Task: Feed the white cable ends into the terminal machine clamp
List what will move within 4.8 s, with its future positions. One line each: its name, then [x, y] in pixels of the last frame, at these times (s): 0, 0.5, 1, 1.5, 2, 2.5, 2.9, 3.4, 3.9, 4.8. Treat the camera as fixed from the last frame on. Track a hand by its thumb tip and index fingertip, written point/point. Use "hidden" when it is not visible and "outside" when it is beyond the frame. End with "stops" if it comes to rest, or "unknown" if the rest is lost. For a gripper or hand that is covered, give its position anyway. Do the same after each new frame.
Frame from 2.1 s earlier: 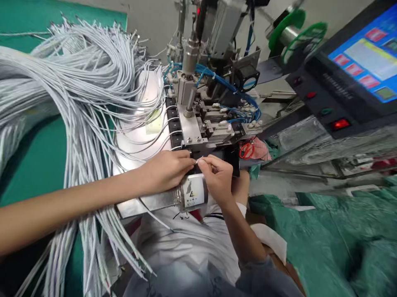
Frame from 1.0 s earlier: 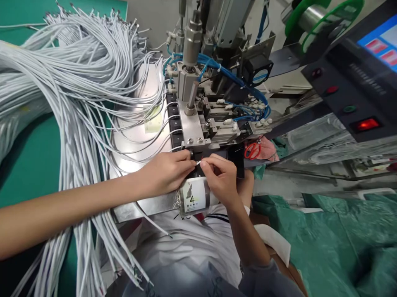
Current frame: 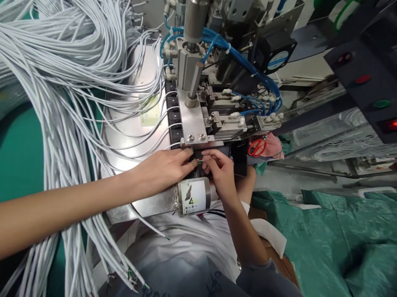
white cable: [197, 161] [197, 161] [190, 161] [186, 145] hidden hidden hidden hidden [173, 125] [173, 125]
white cable: [158, 232] [158, 232] [158, 232] [153, 228] [207, 177] [205, 175] [200, 181] [198, 179] [198, 177] [197, 162]
left hand: [182, 165]/[194, 162] [182, 167]/[193, 162] [167, 170]/[166, 174] [169, 158]/[171, 160] [195, 176]/[205, 176] [194, 177]/[206, 181] [195, 184]/[201, 189] [193, 180]/[197, 185] [194, 178]/[196, 182] [180, 166]/[193, 163]
right hand: [203, 156]/[202, 157] [200, 157]/[202, 161] [199, 155]/[204, 164] [155, 233]/[149, 231] [206, 179]/[210, 172] [214, 176]/[203, 174] [208, 177]/[199, 185] [207, 177]/[199, 182] [207, 170]/[200, 179] [201, 156]/[203, 166]

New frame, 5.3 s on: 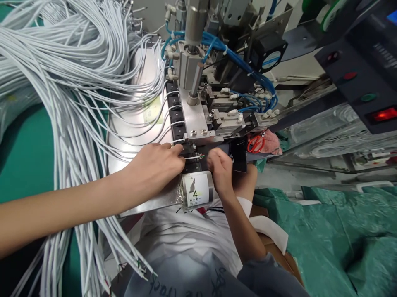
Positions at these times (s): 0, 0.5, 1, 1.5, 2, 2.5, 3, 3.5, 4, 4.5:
white cable: [191, 158] [185, 138] hidden hidden hidden hidden hidden hidden hidden hidden
white cable: hidden [135, 252] [196, 164] [204, 159] [201, 156] [202, 160] [197, 161] [197, 160] [197, 162] [199, 159]
white cable: hidden hidden [199, 173] [199, 174] [190, 196] [179, 222] stops
left hand: [169, 161]/[171, 165] [165, 145]/[170, 149] [196, 164]/[204, 160] [195, 160]/[200, 168] [194, 157]/[195, 162] [195, 161]/[201, 166] [193, 163]/[190, 169] stops
right hand: [213, 153]/[214, 164] [128, 230]/[123, 239] [205, 164]/[211, 156] [202, 171]/[198, 166] unknown

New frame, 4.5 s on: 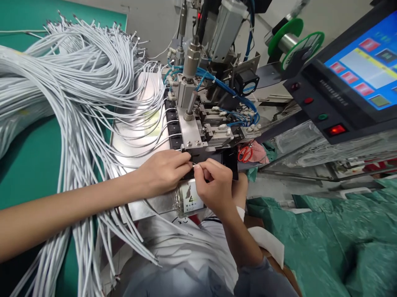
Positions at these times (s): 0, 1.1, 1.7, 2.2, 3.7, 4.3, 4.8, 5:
white cable: [177, 228] [177, 228] [177, 228] [177, 228] [202, 185] [201, 185] [202, 179] [200, 180]
left hand: [187, 167]/[186, 173] [182, 167]/[191, 166] [184, 168]/[192, 165] [170, 172]/[169, 176] [197, 190]/[203, 197] [194, 189]/[198, 200] [193, 186]/[193, 188] [191, 184]/[190, 186]
right hand: [198, 166]/[203, 182] [198, 161]/[198, 168] [197, 159]/[199, 169] [201, 158]/[201, 168] [207, 189]/[204, 190] [206, 186]/[204, 195] [206, 184]/[203, 193] [204, 181]/[203, 192]

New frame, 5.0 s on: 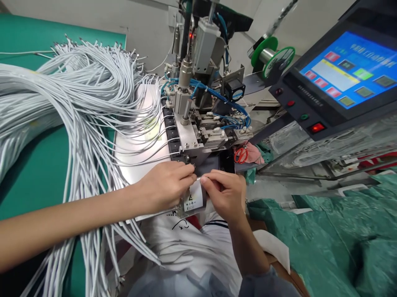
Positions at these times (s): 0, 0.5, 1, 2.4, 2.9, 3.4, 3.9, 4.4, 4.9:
white cable: [198, 178] [192, 164] [192, 165] [178, 153] hidden hidden hidden hidden hidden
white cable: hidden hidden hidden [147, 226] [194, 194] [196, 171] [194, 171] [194, 169] [194, 164]
left hand: [190, 180]/[189, 184] [179, 171]/[184, 173] [177, 172]/[192, 166] [170, 160]/[171, 166] [182, 197]/[183, 205] [192, 172]/[197, 178] [188, 171]/[191, 178] [190, 171]/[188, 176] [188, 170]/[191, 173]
right hand: [202, 178]/[202, 188] [202, 163]/[199, 168] [196, 162]/[198, 170] [151, 226]/[143, 232] [197, 200]/[195, 200] [199, 169]/[197, 168] [197, 170]/[195, 173] [197, 170]/[193, 172] [200, 163]/[196, 171]

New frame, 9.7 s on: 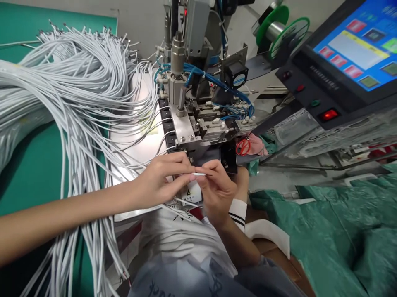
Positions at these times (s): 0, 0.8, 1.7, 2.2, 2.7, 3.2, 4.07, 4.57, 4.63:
white cable: [198, 174] [192, 172] [190, 160] [191, 160] [191, 159] [191, 160] [191, 160] [185, 160] [178, 155]
left hand: [193, 175]/[200, 180] [192, 174]/[185, 179] [182, 162]/[185, 167] [181, 164]/[189, 161] [180, 164]/[186, 161] [180, 165]/[188, 160] [181, 164]/[185, 163] [161, 165]/[164, 169] [161, 160]/[163, 163]
right hand: [200, 174]/[196, 168] [195, 169]/[192, 175] [199, 159]/[194, 164] [196, 155]/[196, 162] [195, 155]/[196, 163] [196, 158]/[194, 163] [195, 154]/[197, 162] [198, 153]/[199, 164] [205, 158]/[202, 166]

